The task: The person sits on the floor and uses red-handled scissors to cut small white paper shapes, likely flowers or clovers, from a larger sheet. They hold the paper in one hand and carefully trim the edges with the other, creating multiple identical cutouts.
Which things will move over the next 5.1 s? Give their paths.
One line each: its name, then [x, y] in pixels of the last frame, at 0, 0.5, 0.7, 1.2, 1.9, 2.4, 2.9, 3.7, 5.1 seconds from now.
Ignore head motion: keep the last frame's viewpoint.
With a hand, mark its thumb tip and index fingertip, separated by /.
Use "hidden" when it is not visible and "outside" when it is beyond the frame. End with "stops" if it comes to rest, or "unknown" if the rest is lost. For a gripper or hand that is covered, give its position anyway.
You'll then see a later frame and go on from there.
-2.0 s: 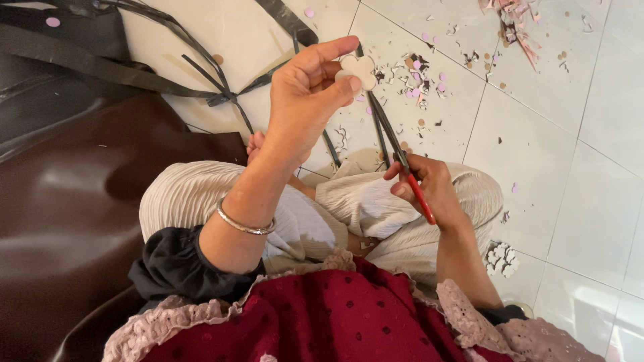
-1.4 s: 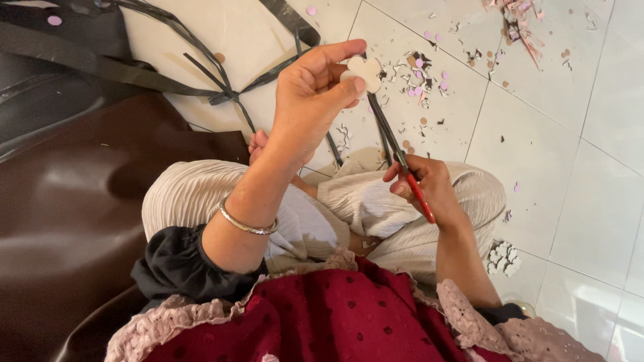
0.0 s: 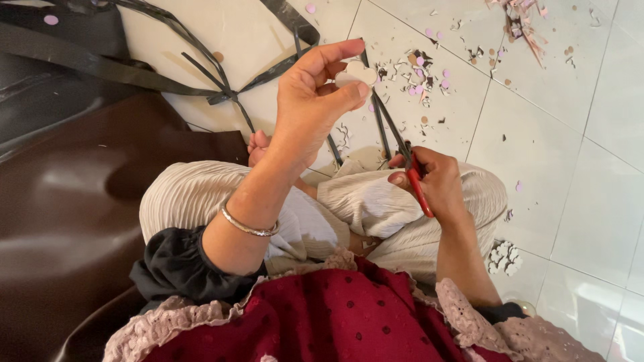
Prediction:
red-handled scissors: [406, 156] [406, 155] [406, 155] [432, 137] [434, 79] [433, 70] [448, 74] [398, 89] [393, 92]
white flower cutout: [357, 77] [357, 79] [357, 80] [354, 80] [368, 106] [373, 105] [353, 81] [355, 112] [344, 94]
left hand: [362, 88]/[360, 45] [364, 89]/[360, 47] [364, 89]/[358, 49] [359, 85]/[354, 56] [366, 113]/[368, 91] [372, 113]/[371, 91] [348, 80]/[346, 71] [352, 99]/[351, 110] [347, 91]/[345, 87]
right hand: [387, 178]/[399, 168] [387, 174]/[400, 168] [388, 173]/[401, 170] [400, 165]/[409, 161] [381, 105]/[404, 100] [384, 104]/[403, 96] [417, 94]/[420, 88] [362, 117]/[378, 110] [380, 102]/[374, 123]

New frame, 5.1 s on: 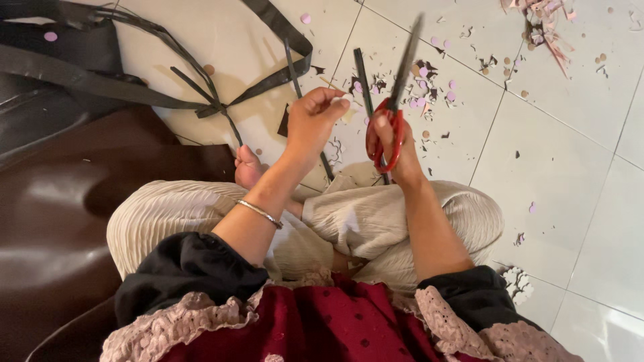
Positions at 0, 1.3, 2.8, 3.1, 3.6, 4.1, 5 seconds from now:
red-handled scissors: [393, 104] [369, 125] [369, 125] [372, 126] [373, 131] [372, 133] [371, 139]
white flower cutout: [343, 105] [356, 104] [356, 104] [355, 108] [348, 115] [347, 116] [335, 117]
left hand: [347, 101]/[345, 97] [352, 95]/[348, 100] [354, 97]/[351, 100] [356, 99]/[352, 100] [351, 108]/[346, 109] [348, 110]/[341, 111] [337, 111]/[327, 112]
right hand: [378, 115]/[374, 134] [379, 160]/[345, 141] [387, 159]/[366, 158] [389, 161]/[370, 158] [394, 161]/[378, 162] [393, 160]/[376, 162] [380, 163]/[377, 163]

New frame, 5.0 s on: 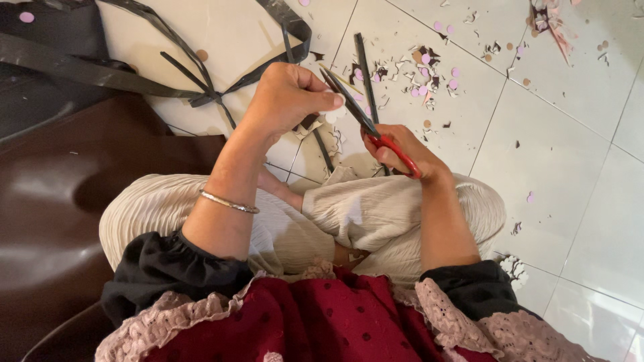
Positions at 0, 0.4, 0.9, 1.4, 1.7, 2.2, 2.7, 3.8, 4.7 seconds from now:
red-handled scissors: [371, 129] [388, 104] [389, 105] [368, 123] [369, 123] [371, 123] [378, 113] [374, 118] [378, 124]
white flower cutout: [335, 107] [331, 70] [331, 79] [312, 56] [315, 57] [321, 58] [330, 74] [349, 94] [348, 101]
left hand: [337, 99]/[326, 100] [332, 70]/[333, 69] [326, 76]/[338, 64] [310, 54]/[309, 23] [312, 55]/[314, 23] [314, 58]/[316, 23] [330, 64]/[334, 53] [354, 88]/[343, 53] [354, 99]/[348, 55]
right hand: [382, 154]/[377, 154] [368, 125]/[374, 121] [370, 122]/[369, 114] [358, 142]/[367, 142] [357, 143]/[368, 142] [361, 147]/[368, 142] [373, 133]/[364, 132] [377, 142]/[369, 148] [390, 147]/[384, 156]

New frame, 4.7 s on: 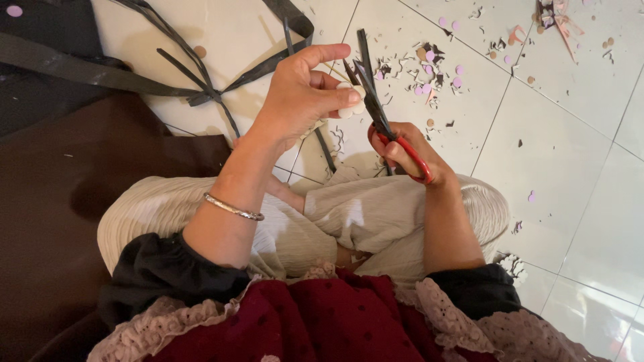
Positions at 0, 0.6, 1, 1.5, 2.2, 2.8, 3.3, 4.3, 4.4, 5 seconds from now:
red-handled scissors: [381, 124] [383, 132] [383, 132] [397, 103] [380, 108] [367, 119] [370, 121] [379, 119] [377, 120] [375, 122]
white flower cutout: [350, 100] [345, 114] [343, 115] [357, 116] [327, 50] [322, 37] [326, 37] [322, 42] [323, 46] [322, 50]
left hand: [357, 98]/[351, 52] [350, 113]/[341, 59] [347, 111]/[339, 61] [360, 131]/[365, 86] [331, 64]/[331, 47] [323, 48]/[324, 40] [332, 49]/[329, 40] [318, 47]/[321, 52] [318, 49]/[325, 52] [314, 54]/[324, 55]
right hand: [393, 148]/[386, 155] [390, 160]/[392, 160] [393, 158]/[391, 157] [371, 124]/[373, 123] [364, 122]/[364, 127] [353, 137]/[363, 141] [356, 137]/[365, 141] [367, 138]/[372, 136] [366, 140]/[372, 138] [367, 144]/[370, 141]

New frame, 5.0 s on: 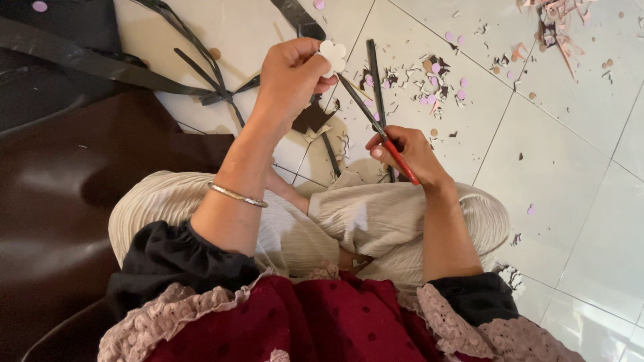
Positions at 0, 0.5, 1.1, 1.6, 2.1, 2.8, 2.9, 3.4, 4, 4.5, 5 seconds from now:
red-handled scissors: [379, 130] [379, 129] [380, 132] [382, 132] [391, 123] [406, 110] [408, 109] [413, 107] [409, 107] [384, 120] [384, 121]
white flower cutout: [332, 57] [333, 60] [335, 62] [337, 62] [334, 57] [369, 122] [367, 121] [366, 113] [365, 103] [370, 100] [371, 103]
left hand: [325, 61]/[334, 62] [325, 62]/[334, 63] [328, 63]/[338, 64] [330, 64]/[339, 66] [331, 64]/[330, 65] [373, 123]/[367, 119] [370, 123]/[363, 123] [371, 115]/[369, 114] [369, 101]/[366, 99] [372, 96]/[365, 100] [374, 97]/[366, 102]
right hand: [371, 151]/[374, 149] [369, 149]/[373, 151] [371, 153]/[376, 153] [374, 154]/[380, 158] [371, 142]/[377, 134] [379, 124]/[380, 127] [381, 124]/[380, 129] [388, 118]/[383, 118] [404, 117]/[379, 123] [390, 140]/[363, 141] [390, 141]/[380, 152]

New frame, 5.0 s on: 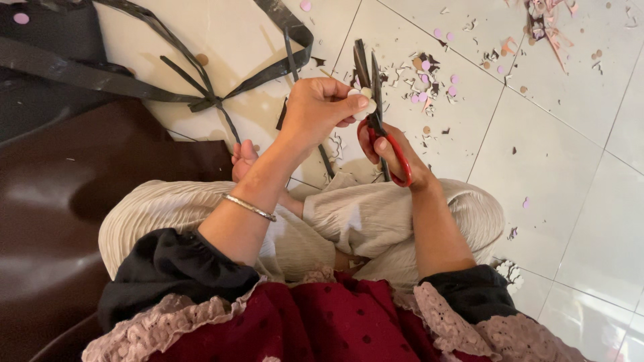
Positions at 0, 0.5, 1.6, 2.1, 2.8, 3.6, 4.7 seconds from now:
red-handled scissors: [375, 121] [377, 122] [379, 134] [376, 135] [388, 112] [555, 175] [466, 101]
white flower cutout: [362, 103] [364, 104] [352, 117] [348, 117] [350, 119] [514, 163] hidden
dark brown leather scrap: [282, 118] [282, 118] hidden hidden hidden [287, 113] [291, 108]
left hand: [365, 97]/[358, 102] [366, 99]/[362, 105] [356, 118]/[347, 119] [350, 117]/[340, 118] [348, 109]/[343, 113] [295, 126]/[291, 108] [284, 111]/[280, 97]
right hand: [382, 141]/[374, 152] [387, 143]/[378, 154] [389, 154]/[376, 159] [390, 158]/[380, 163] [365, 136]/[371, 130] [517, 173]/[526, 177] [451, 122]/[467, 102]

